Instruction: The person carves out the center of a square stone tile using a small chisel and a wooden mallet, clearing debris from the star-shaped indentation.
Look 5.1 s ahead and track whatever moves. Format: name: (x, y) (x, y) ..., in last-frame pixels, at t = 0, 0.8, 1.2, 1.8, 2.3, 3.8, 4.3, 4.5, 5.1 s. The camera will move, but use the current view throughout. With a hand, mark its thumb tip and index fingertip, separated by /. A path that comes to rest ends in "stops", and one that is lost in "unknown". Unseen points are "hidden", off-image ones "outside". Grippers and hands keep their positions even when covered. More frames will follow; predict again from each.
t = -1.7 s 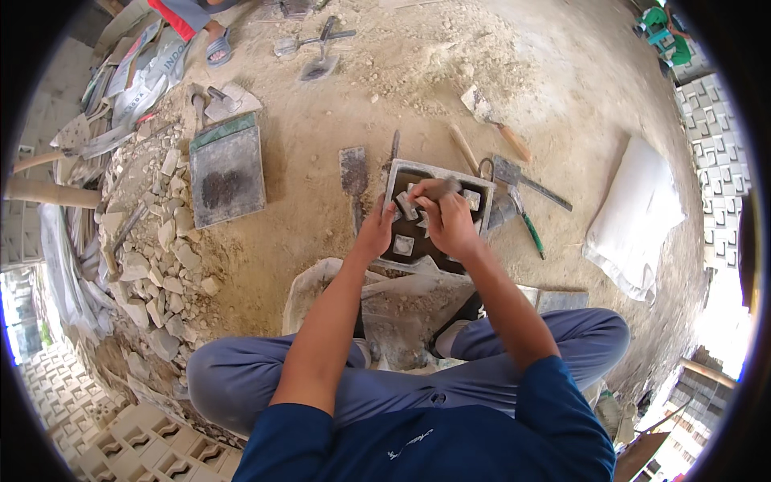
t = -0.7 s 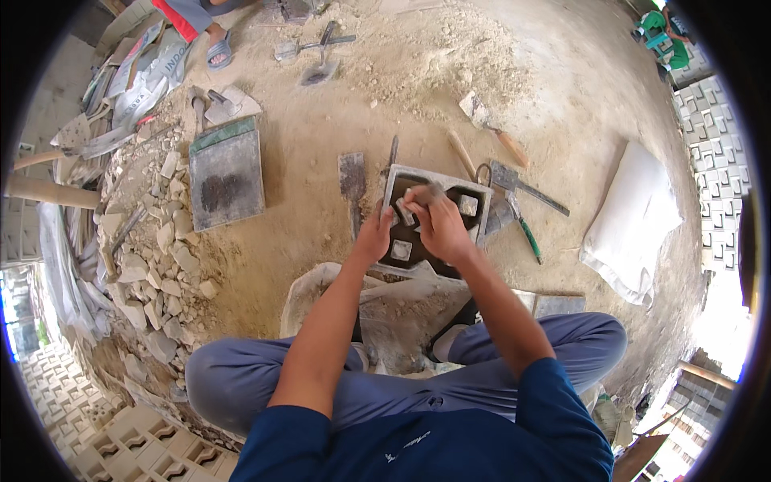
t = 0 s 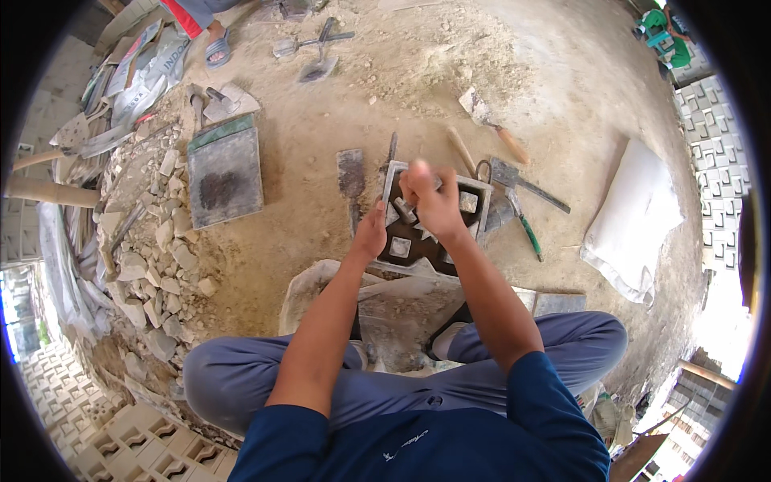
metal tamping tool with a dark handle: (422, 194) (409, 204) (428, 203) (426, 213) (433, 205) (428, 206) (432, 203) (431, 208) (419, 209)
right hand: (411, 162)/(417, 196) (384, 185)/(399, 211) (411, 174)/(417, 206) (401, 193)/(416, 224) (416, 178)/(424, 214) (403, 194)/(416, 214) (410, 186)/(424, 211) (404, 194)/(418, 217) (392, 198)/(392, 211)

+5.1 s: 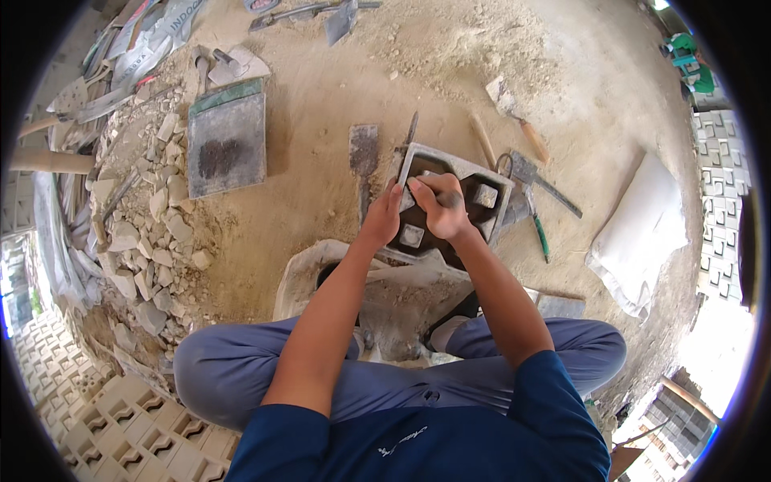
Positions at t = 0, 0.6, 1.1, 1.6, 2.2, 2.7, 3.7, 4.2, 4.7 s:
metal tamping tool with a dark handle: (438, 198) (447, 191) (475, 173) (460, 182) (451, 197) (454, 193) (464, 197) (462, 198) (456, 195)
right hand: (410, 183)/(408, 196) (426, 174)/(433, 198) (559, 196)/(481, 175) (534, 197)/(467, 198) (467, 190)/(452, 208) (463, 178)/(457, 205) (502, 181)/(468, 205) (445, 171)/(455, 203) (435, 173)/(437, 195)

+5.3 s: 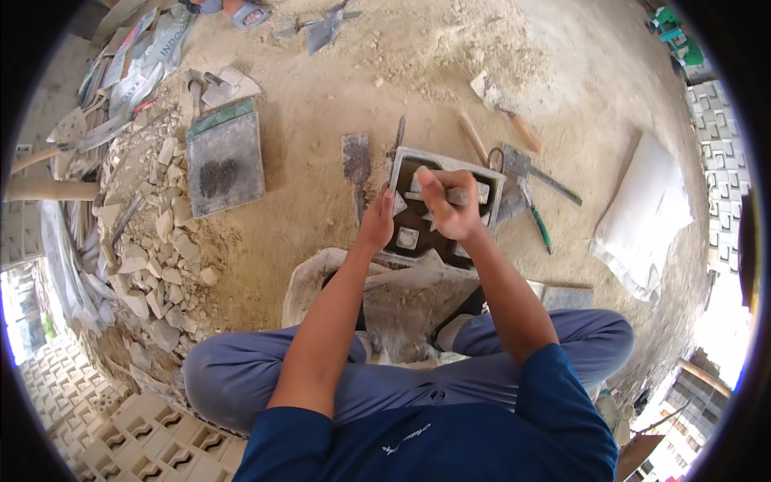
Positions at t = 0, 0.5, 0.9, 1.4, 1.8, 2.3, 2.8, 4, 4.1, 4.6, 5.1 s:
metal tamping tool with a dark handle: (442, 195) (446, 198) (455, 195) (456, 203) (443, 204) (426, 182) (399, 190) (404, 192) (401, 205) (406, 208) (392, 208)
left hand: (389, 191)/(388, 184) (389, 191)/(392, 188) (393, 188)/(394, 183) (402, 189)/(401, 191) (391, 187)/(387, 179) (444, 185)/(437, 187) (405, 157)/(405, 191) (405, 160)/(408, 193) (402, 175)/(404, 207) (411, 176)/(408, 211) (390, 175)/(393, 208)
right hand: (421, 174)/(435, 203) (431, 175)/(440, 205) (439, 167)/(429, 195) (442, 184)/(439, 209) (424, 203)/(439, 186) (481, 193)/(474, 182) (472, 200)/(481, 186) (479, 202)/(486, 187) (479, 201)/(487, 186) (482, 202)/(489, 188) (483, 199)/(500, 186)

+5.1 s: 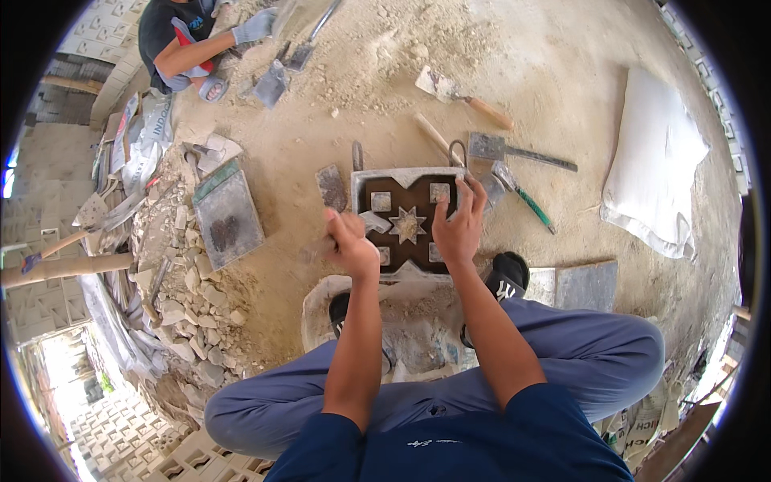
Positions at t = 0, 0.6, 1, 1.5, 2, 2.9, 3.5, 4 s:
metal tamping tool with a dark handle: (347, 235) (349, 236) (351, 230) (361, 224) (347, 225) (361, 230) (356, 223) (354, 224)
left hand: (336, 207)/(350, 234) (335, 212)/(351, 237) (340, 206)/(353, 235) (346, 201)/(362, 228) (317, 242)/(354, 221) (335, 241)/(360, 250) (327, 215)/(354, 233) (323, 210)/(350, 228)
right hand: (446, 199)/(461, 180) (399, 244)/(399, 201) (403, 249)/(406, 208) unknown

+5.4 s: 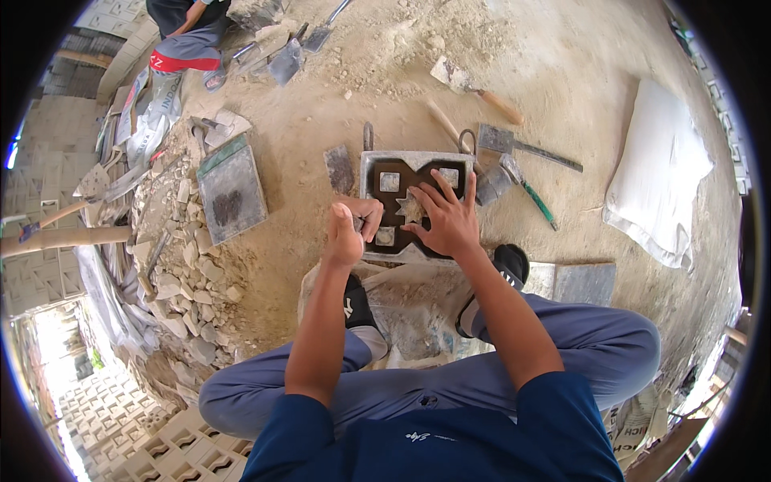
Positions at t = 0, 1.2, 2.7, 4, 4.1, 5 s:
metal tamping tool with a dark handle: (359, 222) (362, 227) (366, 225) (353, 226) (365, 218) (369, 235)
left hand: (333, 207)/(361, 234) (333, 208)/(353, 235) (374, 205)/(367, 229) (353, 199)/(354, 229) (363, 189)/(361, 220) (378, 219)/(366, 244)

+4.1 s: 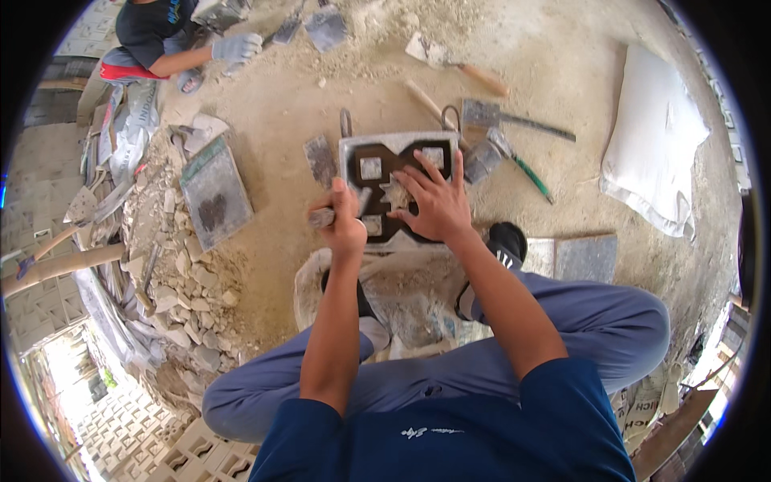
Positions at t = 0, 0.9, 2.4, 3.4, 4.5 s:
metal tamping tool with a dark handle: (341, 211) (347, 229) (376, 143) (346, 164) (344, 171)
left hand: (335, 180)/(338, 213) (354, 211)/(346, 238) (322, 187)/(333, 184) (348, 186)/(356, 182) (350, 185)/(360, 185)
right hand: (396, 212)/(399, 173) (394, 210)/(398, 170) (360, 120)/(367, 125) (349, 150)/(351, 170) (314, 167)/(349, 180)

